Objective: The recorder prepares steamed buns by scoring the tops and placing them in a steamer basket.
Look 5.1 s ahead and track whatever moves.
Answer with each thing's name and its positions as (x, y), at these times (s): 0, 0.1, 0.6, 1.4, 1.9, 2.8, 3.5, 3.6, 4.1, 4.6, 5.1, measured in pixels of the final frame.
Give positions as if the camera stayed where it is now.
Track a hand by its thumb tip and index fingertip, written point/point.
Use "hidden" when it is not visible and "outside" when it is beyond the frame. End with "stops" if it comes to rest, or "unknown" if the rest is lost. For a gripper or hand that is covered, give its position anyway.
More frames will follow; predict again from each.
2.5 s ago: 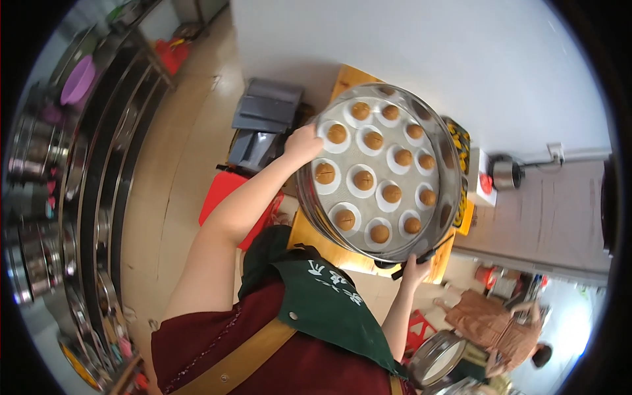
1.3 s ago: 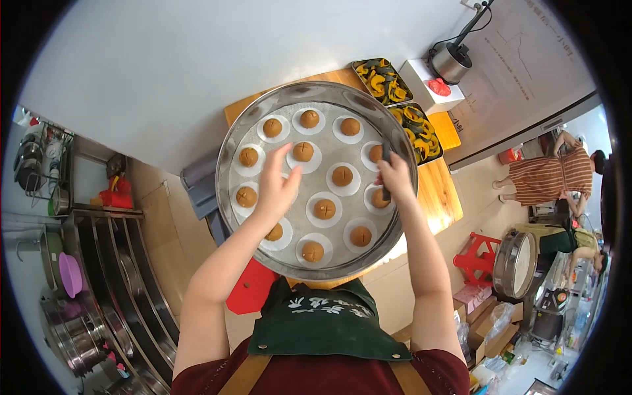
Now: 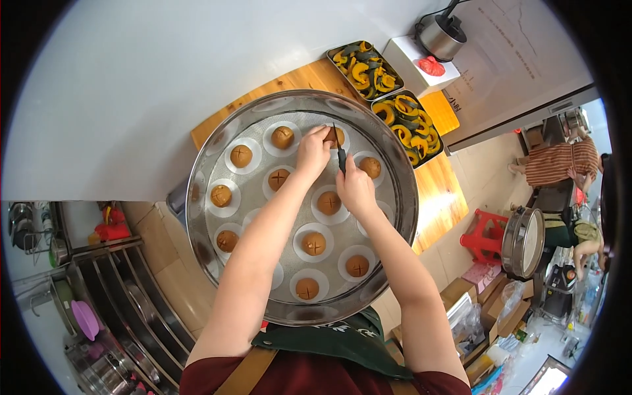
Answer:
black utility knife: (341, 155) (342, 161) (354, 165) (339, 155) (341, 164) (366, 189) (358, 198) (357, 202) (376, 204) (367, 191) (362, 195)
left hand: (328, 141)/(329, 127) (330, 142)/(330, 128) (341, 148)/(326, 125) (332, 144)/(328, 127) (328, 141)/(329, 128) (360, 170)/(369, 157) (361, 167)/(370, 157) (360, 167)/(368, 157) (369, 176)/(363, 153) (359, 170)/(367, 149) (359, 167)/(367, 155)
right hand: (340, 178)/(352, 157) (342, 182)/(354, 163) (352, 184)/(363, 166) (338, 172)/(347, 154) (341, 183)/(350, 166) (359, 200)/(377, 185) (351, 208)/(371, 196) (350, 215)/(369, 201) (368, 215)/(388, 199) (359, 206)/(378, 189) (354, 210)/(373, 193)

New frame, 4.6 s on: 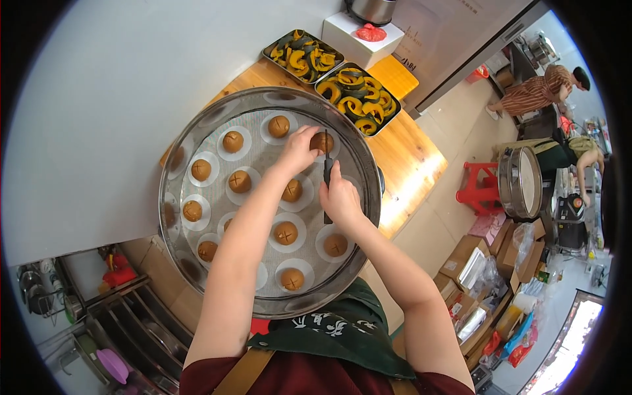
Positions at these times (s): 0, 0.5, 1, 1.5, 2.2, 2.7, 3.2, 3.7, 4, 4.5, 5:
black utility knife: (328, 170) (325, 175) (327, 189) (346, 229) (338, 216) (335, 207) (331, 212) (344, 220) (342, 216) (333, 206) (332, 204)
left hand: (317, 152)/(319, 129) (315, 149)/(319, 135) (315, 149)/(320, 132) (330, 201)/(343, 177) (335, 191)/(338, 165) (333, 190)/(338, 169) (332, 187)/(338, 167) (338, 195)/(336, 167) (333, 188)/(342, 163) (330, 188)/(337, 168) (329, 184)/(338, 169)
right hand: (323, 186)/(340, 164) (320, 192)/(336, 170) (321, 206)/(341, 180) (336, 244)/(366, 216) (332, 232)/(354, 208) (331, 222)/(351, 198) (325, 225)/(347, 204) (338, 235)/(363, 210) (336, 230)/(359, 204) (330, 225)/(350, 197) (329, 224)/(347, 196)

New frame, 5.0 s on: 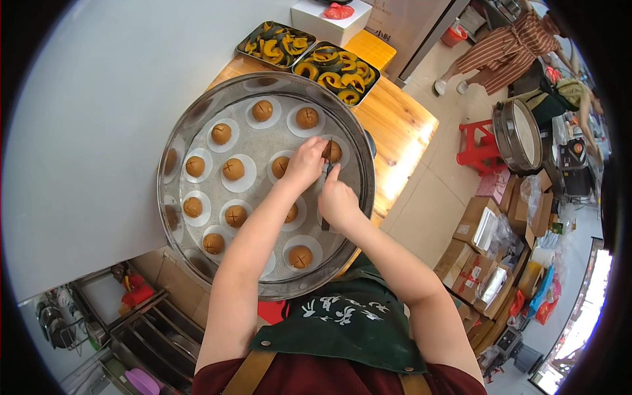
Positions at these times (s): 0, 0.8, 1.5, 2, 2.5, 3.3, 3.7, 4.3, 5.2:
steel steamer tray with buns: (266, 185) (266, 185) (266, 185) (266, 185) (266, 185) (249, 175) (250, 173) (260, 195) (261, 187)
black utility knife: (328, 178) (403, 196) (408, 175) (403, 165) (387, 163) (346, 132) (335, 117) (341, 160) (343, 186)
left hand: (322, 159)/(327, 143) (291, 175)/(293, 154) (221, 308)/(216, 306) (278, 312)/(274, 309) (290, 281)/(281, 272) (244, 273)/(242, 268) (239, 267)/(236, 256) (243, 300)/(237, 286) (236, 280)/(239, 270)
right hand: (329, 197)/(342, 168) (398, 205)/(417, 177) (404, 190)/(407, 173) (403, 178)/(399, 174) (376, 173)/(383, 171) (341, 161)/(352, 139) (335, 150)/(341, 123) (347, 196)/(354, 166) (340, 209)/(355, 184)

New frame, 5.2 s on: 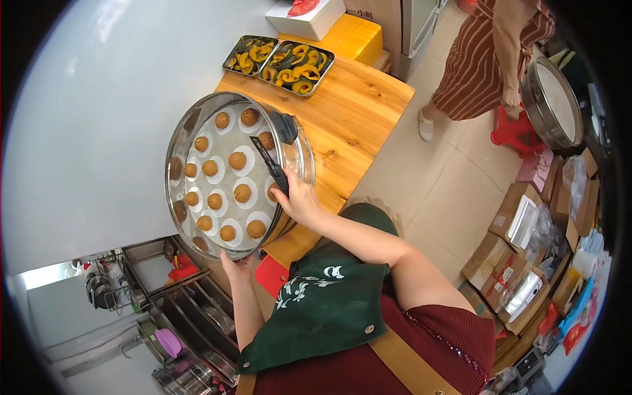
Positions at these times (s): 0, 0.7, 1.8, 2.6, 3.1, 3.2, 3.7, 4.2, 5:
steel steamer tray with buns: (232, 176) (211, 157) (206, 148) (200, 153) stops
steel steamer tray with buns: (301, 173) (271, 185) (274, 171) (250, 167) stops
black utility knife: (274, 170) (253, 114) (410, 162) (423, 173) (449, 206) (458, 208) (469, 200) (479, 193) (419, 179)
left hand: (220, 248)/(231, 243) (216, 219)/(234, 213) (221, 209)/(233, 205) (293, 237)/(293, 238) (307, 291)/(308, 291) (316, 288)/(318, 287) (340, 304)/(341, 304) (371, 303)/(372, 303) (415, 315)/(421, 314)
right hand: (273, 190)/(285, 167) (256, 135)/(263, 117) (400, 177)/(410, 175) (421, 177)/(424, 183) (444, 209)/(447, 211) (452, 214)/(456, 212) (476, 239)/(482, 238) (477, 197)/(479, 192) (422, 184)/(420, 182)

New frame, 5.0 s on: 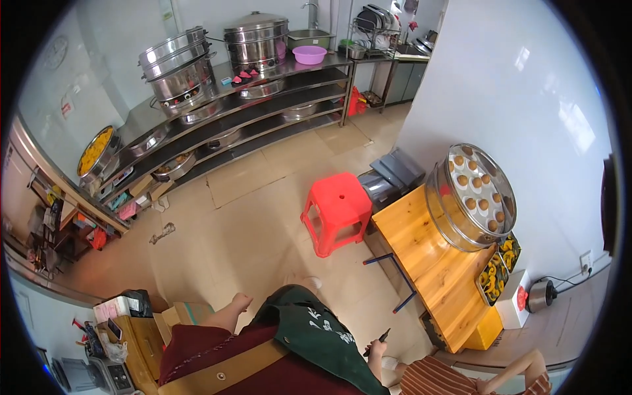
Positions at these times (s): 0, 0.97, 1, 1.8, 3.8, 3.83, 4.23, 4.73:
black utility knife: (380, 340) (373, 310) (373, 305) (345, 202) (412, 74) (413, 73) (417, 63) (426, 74)
left hand: (252, 297)/(249, 302) (226, 290)/(225, 296) (222, 292)/(221, 297) (233, 196)/(233, 199) (411, 79)/(412, 82) (413, 78)/(414, 80) (419, 66)/(418, 67) unknown
right hand: (375, 341)/(376, 340) (368, 317)/(368, 317) (368, 310)/(368, 310) (339, 206)/(346, 205) (410, 74)/(410, 75) (411, 74)/(412, 74) (426, 66)/(427, 69) (431, 47)/(432, 48)

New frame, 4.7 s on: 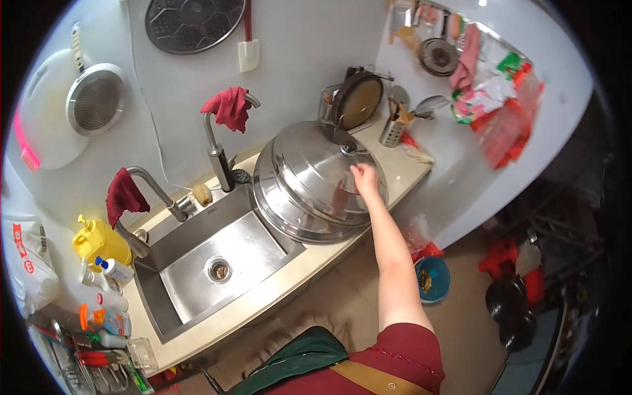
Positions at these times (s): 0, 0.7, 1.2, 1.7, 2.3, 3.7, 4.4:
domed steel steamer lid: (326, 168) (328, 167) (216, 346) hidden hidden hidden hidden
right hand: (350, 169)/(357, 168) (356, 143)/(366, 140) (285, 307)/(285, 283) outside unknown

